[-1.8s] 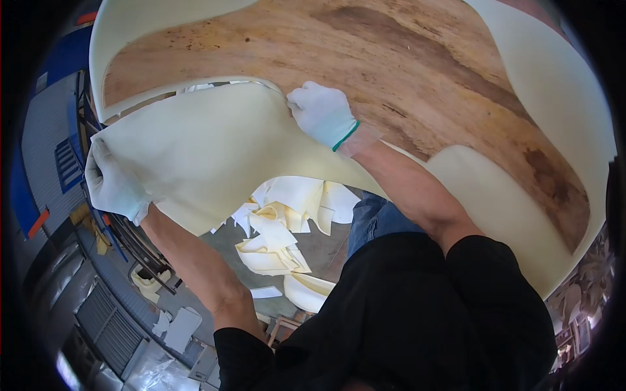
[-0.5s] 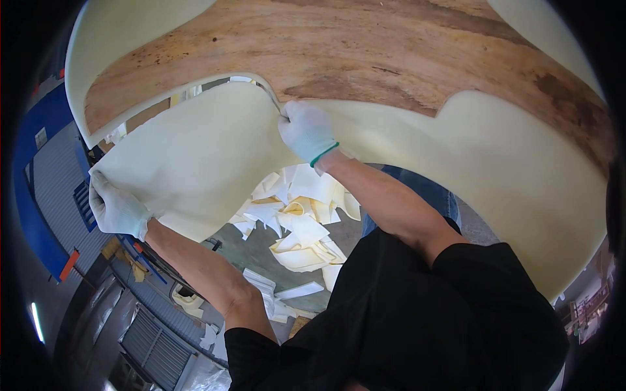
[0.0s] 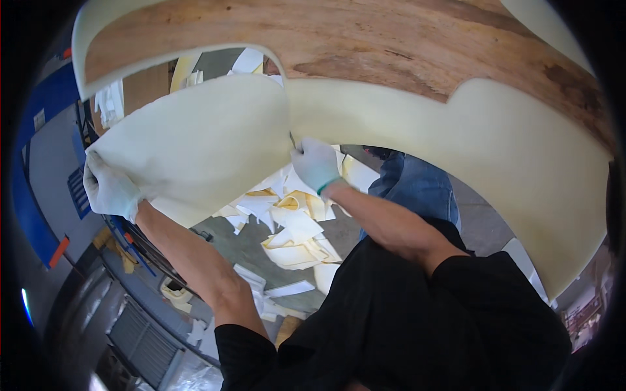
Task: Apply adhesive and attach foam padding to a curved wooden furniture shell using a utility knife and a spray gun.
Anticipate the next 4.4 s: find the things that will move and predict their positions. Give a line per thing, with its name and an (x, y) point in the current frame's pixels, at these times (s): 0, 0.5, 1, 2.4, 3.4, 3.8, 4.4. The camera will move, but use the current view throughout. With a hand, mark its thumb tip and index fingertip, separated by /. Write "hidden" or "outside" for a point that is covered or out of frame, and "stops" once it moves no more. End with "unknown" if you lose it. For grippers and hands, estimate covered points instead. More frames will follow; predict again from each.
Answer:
curved wooden shell with foam backing: (362, 41) (362, 41) (362, 41) (362, 41) (362, 41) (362, 41) (343, 50)
utility knife blade: (292, 142) (324, 143) (321, 56) (312, 80) (358, 84) (366, 83) (456, 10)
short cream foam offcut: (196, 147) (246, 205) (246, 150) stops
long cream foam offcut: (489, 147) (489, 147) (489, 147) (428, 140) (433, 142) (428, 141) (469, 148)
left hand: (91, 155)/(96, 154) (182, 219)/(182, 219) (237, 183)/(229, 180) (299, 93)/(297, 94) (296, 94)/(296, 95) (294, 94)/(293, 95) (294, 51)/(273, 52)
right hand: (291, 148)/(298, 149) (333, 162)/(339, 160) (340, 72)/(349, 63) (326, 84)/(328, 84) (369, 89)/(371, 89) (376, 88)/(383, 90) (477, 25)/(485, 25)

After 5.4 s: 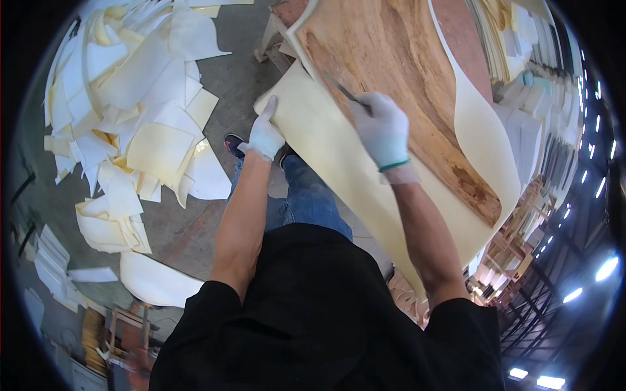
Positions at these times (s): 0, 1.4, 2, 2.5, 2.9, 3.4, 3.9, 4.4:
utility knife blade: (347, 93) (331, 106) (337, 115) (351, 131) (356, 137) (366, 154) (382, 170) (410, 142)
long cream foam offcut: (357, 181) (359, 178) (360, 180) (361, 183) (362, 185) (362, 189) (373, 198) (418, 217)
left hand: (274, 99)/(283, 97) (264, 104)/(260, 98) (261, 103)/(259, 99) unknown
right hand: (356, 107)/(360, 104) (338, 122)/(338, 123) (343, 130)/(344, 130) (357, 143)/(358, 145) (364, 152)/(363, 151) (374, 166)/(374, 168) (393, 183)/(394, 184) (435, 145)/(434, 142)

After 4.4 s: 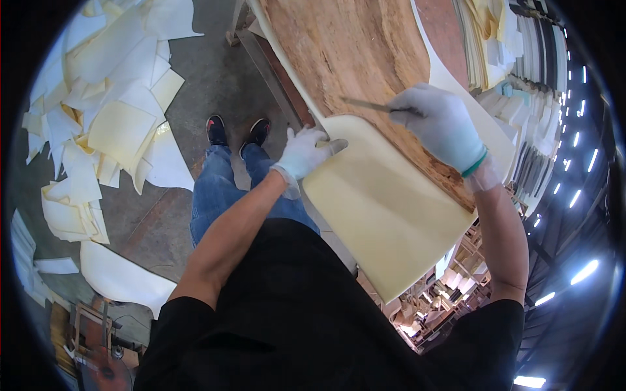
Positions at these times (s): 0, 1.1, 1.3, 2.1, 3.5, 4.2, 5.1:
utility knife blade: (372, 106) (326, 123) (335, 121) (341, 121) (363, 121) (383, 133) (380, 136)
long cream foam offcut: (381, 205) (384, 208) (384, 205) (384, 207) (382, 202) (376, 200) (368, 198)
left hand: (341, 151)/(323, 140) (340, 138)/(340, 141) (338, 139)/(340, 143) (340, 141)/(343, 146) (339, 144)/(342, 150) (340, 146)/(342, 152) (335, 147)/(338, 154)
right hand: (402, 110)/(401, 106) (351, 125)/(337, 124) (362, 124)/(357, 123) (367, 120)/(357, 120) (383, 125)/(378, 123) (397, 140)/(393, 137) (397, 149)/(395, 148)

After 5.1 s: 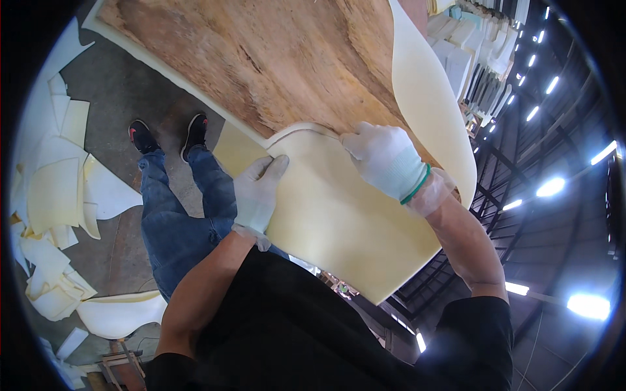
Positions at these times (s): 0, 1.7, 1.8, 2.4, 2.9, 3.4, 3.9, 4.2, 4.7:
utility knife blade: (335, 136) (355, 156) (350, 154) (357, 159) (377, 176) (393, 190) (411, 204) (420, 212) (450, 232)
long cream foam offcut: (333, 210) (320, 207) (319, 207) (317, 210) (323, 211) (327, 216) stops
left hand: (283, 159)/(287, 161) (278, 165)/(281, 169) (278, 165)/(281, 168) (277, 168)/(279, 169) (276, 168)/(280, 173) (272, 167)/(277, 175) (271, 166)/(275, 172) (267, 166)/(271, 170) (254, 167)/(259, 171)
right hand: (359, 151)/(356, 149) (374, 179)/(373, 172) (372, 178)/(371, 170) (372, 182)/(373, 179) (390, 198)/(390, 191) (407, 213)/(407, 207) (424, 226)/(421, 219) (432, 233)/(429, 225) (456, 257)/(458, 251)

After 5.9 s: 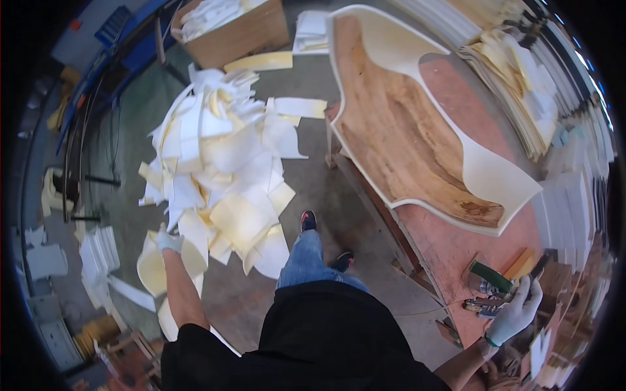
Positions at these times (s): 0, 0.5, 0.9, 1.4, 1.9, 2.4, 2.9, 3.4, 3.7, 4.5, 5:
curved wooden shell with foam backing: (406, 137) (397, 127) (399, 121) (399, 119) (406, 178) (408, 157) (422, 165) (416, 165) (400, 155) (393, 154) (401, 158)
utility knife blade: (539, 267) hidden hidden hidden (496, 303) (541, 286) (603, 246) (458, 40) (442, 27) (436, 19) (439, 20)
long cream foam offcut: (171, 269) (174, 267) (177, 264) (187, 257) hidden hidden hidden hidden hidden hidden hidden
left hand: (164, 222)/(168, 221) (310, 28)/(322, 41) (310, 57)/(324, 67) (374, 241)/(373, 222) (330, 6)/(337, 19) (411, 19)/(423, 34) (423, 38)/(428, 30) (424, 31)/(420, 17) (425, 23)/(420, 20) (429, 16)/(421, 13) (434, 16)/(426, 13)
right hand: (525, 278)/(524, 275) (485, 247)/(491, 241) (521, 200)/(526, 188) (554, 63)/(541, 56) (487, 297)/(486, 288) (481, 256)/(481, 245) (583, 231)/(579, 226) (453, 48)/(448, 49) (439, 34)/(434, 34) (434, 24)/(432, 25) (438, 25)/(435, 25)

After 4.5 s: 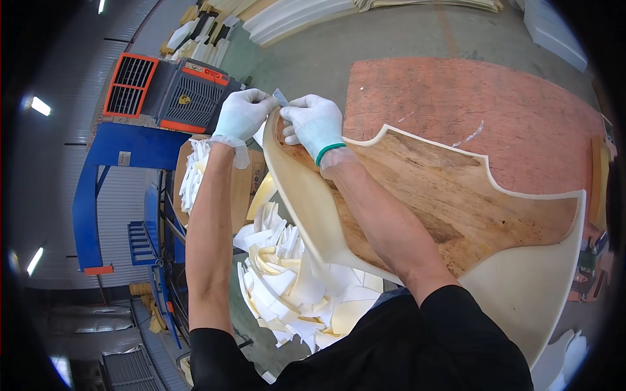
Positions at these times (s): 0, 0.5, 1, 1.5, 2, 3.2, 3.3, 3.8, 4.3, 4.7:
curved wooden shell with foam backing: (416, 200) (424, 200) (425, 198) (428, 196) (431, 198) (429, 203) (431, 202) (427, 197) stops
utility knife blade: (281, 99) (280, 100) (284, 107) (283, 115) (279, 128) (280, 142) (284, 143) (285, 146) (291, 150) (296, 155)
left hand: (275, 100)/(271, 104) (275, 98)/(270, 102) (276, 97)/(271, 100) (275, 97)/(270, 99) (271, 133)/(260, 129) (266, 133)/(259, 129) (274, 147)/(264, 137) (268, 176)/(268, 151) stops
right hand: (286, 111)/(289, 106) (286, 110)/(287, 109) (285, 116)/(286, 118) (284, 127)/(284, 128) (283, 132)/(285, 137) (289, 148)/(290, 145) (293, 148)/(294, 144) (293, 151)/(293, 143) (304, 158)/(300, 154) (309, 161)/(304, 157)

